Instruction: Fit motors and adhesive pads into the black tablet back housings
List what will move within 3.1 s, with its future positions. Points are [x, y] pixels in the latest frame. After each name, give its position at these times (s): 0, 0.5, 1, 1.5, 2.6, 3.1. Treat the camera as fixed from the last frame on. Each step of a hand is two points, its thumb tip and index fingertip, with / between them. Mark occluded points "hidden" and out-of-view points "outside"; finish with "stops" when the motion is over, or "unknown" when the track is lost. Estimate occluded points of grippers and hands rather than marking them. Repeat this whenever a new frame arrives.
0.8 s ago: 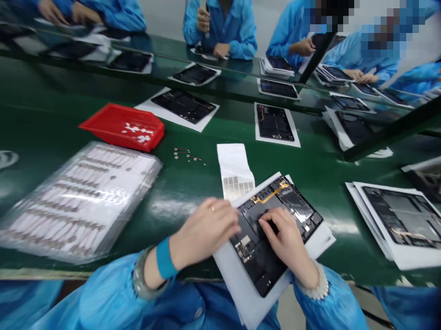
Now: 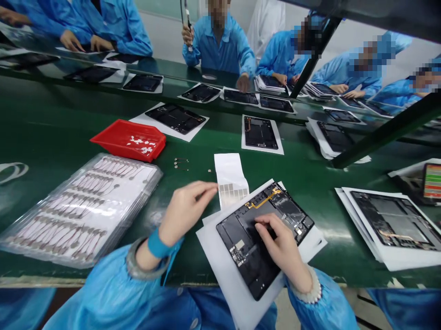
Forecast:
small coin motor with wires: [218, 187] [261, 249] [301, 231] [297, 225] hidden hidden
left hand: [216, 191]/[220, 190] [257, 253]/[263, 256] [259, 264]/[264, 263] [259, 269]/[264, 265] [266, 269]/[271, 268] [220, 221]/[213, 222]
right hand: [257, 226]/[255, 224] [263, 252]/[260, 252] [301, 230]/[301, 235] [297, 230]/[301, 230] [295, 233]/[293, 220] [304, 210]/[305, 216]

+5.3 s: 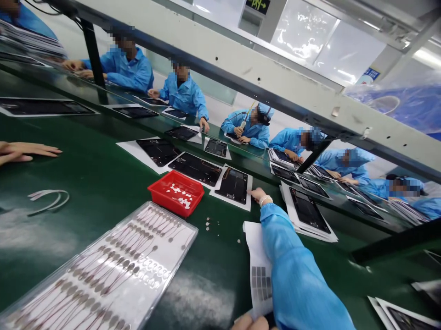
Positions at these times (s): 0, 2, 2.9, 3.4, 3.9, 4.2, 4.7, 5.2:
black tablet housing on white paper: [233, 185] [164, 158] stops
stack of tablet housings and paper: [308, 211] [292, 202] [343, 258] [346, 259] stops
small coin motor with wires: [207, 229] [207, 229] [207, 229] [207, 229] [220, 287] outside outside outside
right hand: [249, 189]/[251, 189] [314, 209]/[310, 211] [362, 262]/[364, 260] [237, 246]/[235, 248] [226, 293]/[228, 301] outside outside outside

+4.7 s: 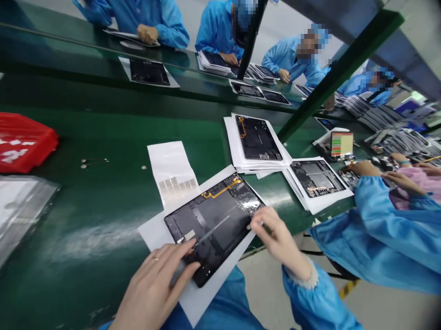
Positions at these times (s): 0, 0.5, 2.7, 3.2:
black tablet housing on white paper: [216, 226] [216, 226] [132, 102] [82, 93]
white sheet of gray adhesive pads: [173, 175] [173, 175] [185, 198] [179, 223]
left hand: [196, 269]/[195, 244] [188, 262]/[190, 246] [169, 203]/[181, 193] [148, 226]/[162, 224]
right hand: [249, 227]/[249, 235] [250, 220]/[253, 223] [162, 94]/[162, 89] [143, 176]/[147, 170]

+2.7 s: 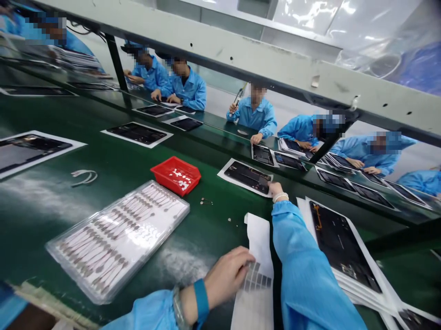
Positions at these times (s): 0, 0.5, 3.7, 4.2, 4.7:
black tablet housing on white paper: [248, 177] [191, 150] stops
stack of tablet housings and paper: [340, 246] [340, 246] [367, 289] [358, 282] [352, 279]
black tablet housing on white paper: hidden hidden [360, 278] [351, 269] [345, 263]
white sheet of gray adhesive pads: [256, 270] [247, 297] [189, 244] stops
left hand: [244, 267]/[258, 264] [230, 283]/[240, 290] [347, 311]/[338, 291] [328, 264]/[320, 258] [332, 274]/[323, 264]
right hand: [263, 173]/[263, 169] [231, 228]/[234, 223] [379, 298]/[370, 292] [379, 272]/[382, 274] [361, 267]/[363, 265]

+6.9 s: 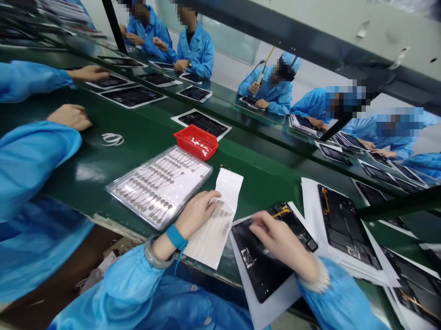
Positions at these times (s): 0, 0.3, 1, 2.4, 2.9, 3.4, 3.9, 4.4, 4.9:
white sheet of gray adhesive pads: [217, 216] [209, 229] [215, 233] [216, 217] stops
left hand: [217, 203]/[221, 197] [211, 211]/[216, 204] [215, 217]/[214, 220] [235, 261]/[247, 254] [236, 261]/[245, 259] [236, 260]/[244, 259] [237, 262]/[245, 259] [238, 260]/[245, 259] [241, 266]/[248, 263]
right hand: [252, 227]/[251, 224] [225, 219]/[222, 208] [218, 218]/[217, 218] [253, 245]/[252, 252] [253, 244]/[253, 251] [253, 245]/[252, 252] [253, 245]/[252, 252] [253, 245]/[252, 252] [263, 239]/[259, 239]

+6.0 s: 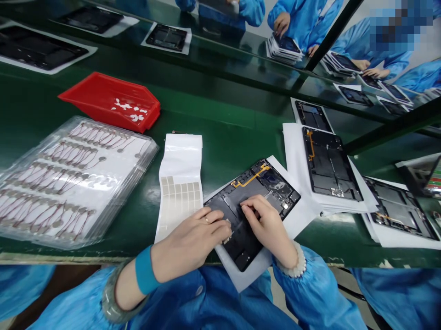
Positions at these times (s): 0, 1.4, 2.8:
small coin motor with wires: hidden [183, 134] [271, 245]
left hand: [219, 234]/[224, 241] [192, 245]/[196, 221] [269, 277]/[261, 255]
right hand: [245, 206]/[240, 209] [186, 134]/[183, 136] [278, 240]/[274, 247]

